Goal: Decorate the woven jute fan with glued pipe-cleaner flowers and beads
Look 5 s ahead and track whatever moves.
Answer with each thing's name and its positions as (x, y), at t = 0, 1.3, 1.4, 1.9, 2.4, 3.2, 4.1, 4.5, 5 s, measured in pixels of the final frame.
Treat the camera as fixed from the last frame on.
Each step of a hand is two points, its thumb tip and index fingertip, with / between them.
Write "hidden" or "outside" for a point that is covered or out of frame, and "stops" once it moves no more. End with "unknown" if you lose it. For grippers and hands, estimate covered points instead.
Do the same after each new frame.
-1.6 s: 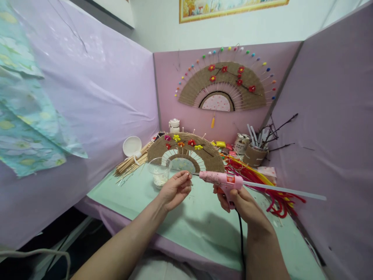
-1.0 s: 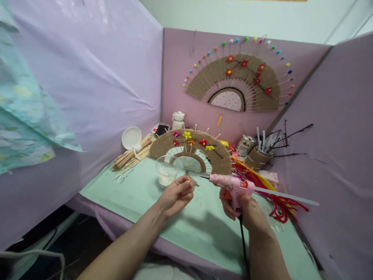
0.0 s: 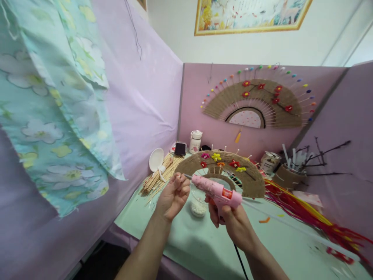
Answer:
pink hot glue gun: (219, 194) (218, 202) (218, 202) (218, 202) (218, 202) (265, 196) (282, 197) (284, 198) (285, 199)
short cotton swab: (181, 177) (182, 184) (182, 184) (182, 185) (182, 185) (182, 158) (198, 146) stops
left hand: (181, 175)/(177, 177) (184, 182)/(180, 182) (183, 183)/(180, 182) (184, 184)/(181, 183) (183, 184)/(181, 183) (184, 159)/(179, 159) (205, 147)/(199, 144) stops
right hand: (222, 201)/(206, 205) (220, 209)/(207, 216) (219, 209)/(208, 217) (220, 210)/(208, 217) (220, 209)/(211, 223) (273, 204)/(245, 201) (294, 207)/(263, 203) (296, 207)/(264, 203) (298, 209)/(263, 202)

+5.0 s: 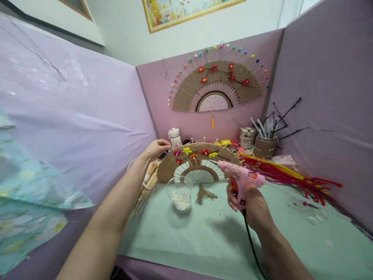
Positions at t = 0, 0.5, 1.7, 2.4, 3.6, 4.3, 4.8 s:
pink hot glue gun: (242, 176) (241, 176) (241, 178) (241, 178) (229, 180) (219, 183) (219, 184)
left hand: (173, 147)/(169, 146) (173, 147)/(169, 146) (171, 146)/(169, 145) (173, 145)/(170, 146) (156, 195)/(150, 187) (161, 193)/(158, 192) (158, 191)/(156, 189)
right hand: (250, 183)/(227, 184) (250, 184)/(228, 184) (249, 184)/(226, 185) (248, 185)/(227, 185) (236, 186)/(218, 190) (225, 187)/(211, 195) (224, 187)/(212, 194)

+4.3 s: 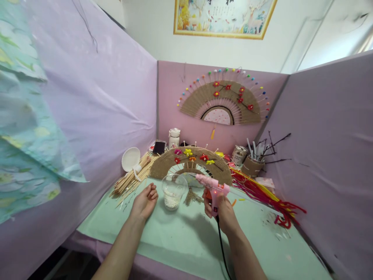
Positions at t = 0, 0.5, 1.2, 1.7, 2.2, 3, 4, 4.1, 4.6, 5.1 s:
pink hot glue gun: (214, 187) (214, 188) (216, 191) (206, 204) (205, 204) (202, 208) (197, 213) stops
short cotton swab: hidden (151, 182) (154, 192) (164, 196) (165, 197) (164, 202) (162, 205) stops
left hand: (152, 186)/(150, 184) (149, 184)/(149, 181) (154, 189)/(154, 190) (162, 196)/(161, 193) (163, 197)/(161, 196) (162, 201)/(162, 203) (160, 202)/(159, 206) stops
right hand: (220, 191)/(204, 197) (219, 191)/(205, 197) (224, 197)/(202, 201) (215, 211)/(192, 218) (216, 211)/(192, 219) (211, 215)/(191, 223) (205, 221)/(187, 227) (205, 220)/(188, 228) (202, 218)/(191, 231) (200, 218)/(195, 235)

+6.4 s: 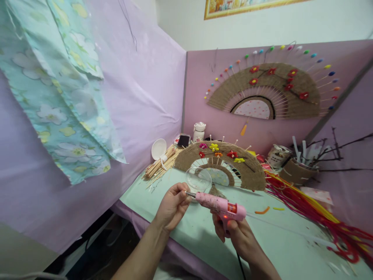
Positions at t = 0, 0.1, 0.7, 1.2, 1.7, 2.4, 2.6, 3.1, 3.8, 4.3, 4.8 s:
pink hot glue gun: (222, 208) (222, 208) (222, 207) (222, 207) (223, 207) (234, 204) stops
short cotton swab: (187, 193) (187, 193) (187, 193) (187, 193) (187, 193) (190, 139) (192, 139) stops
left hand: (187, 191)/(184, 194) (187, 191)/(184, 194) (187, 191)/(184, 194) (188, 191)/(184, 194) (187, 190)/(183, 194) (193, 137)/(188, 137) (193, 137)/(188, 137) stops
right hand: (228, 216)/(219, 230) (228, 217)/(219, 231) (229, 217)/(217, 228) (228, 216)/(217, 228) (229, 216)/(216, 226) (245, 215)/(221, 215) (245, 215)/(220, 214) (248, 216)/(224, 219) stops

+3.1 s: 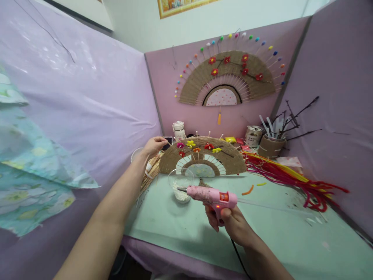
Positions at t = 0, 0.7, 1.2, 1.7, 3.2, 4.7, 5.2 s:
pink hot glue gun: (214, 199) (215, 199) (214, 199) (214, 198) (213, 199) (189, 186) (186, 184)
left hand: (170, 142)/(166, 142) (170, 142)/(167, 142) (168, 140)/(168, 140) (170, 142)/(168, 142) (169, 141)/(167, 142) (158, 177)/(158, 173) (155, 174)/(156, 176)
right hand: (223, 207)/(208, 216) (222, 206)/(211, 218) (221, 206)/(210, 217) (222, 207)/(209, 217) (221, 207)/(207, 215) (193, 191)/(183, 198) (191, 189)/(181, 197)

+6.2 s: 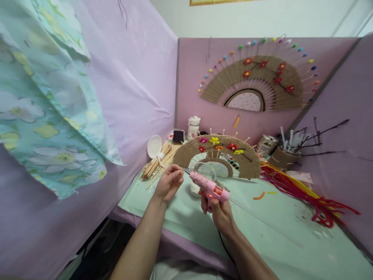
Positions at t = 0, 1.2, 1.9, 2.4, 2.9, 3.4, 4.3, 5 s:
right hand: (212, 194)/(199, 193) (211, 198)/(200, 196) (210, 197)/(200, 197) (210, 198)/(200, 196) (206, 199)/(199, 200) (205, 198)/(201, 200) stops

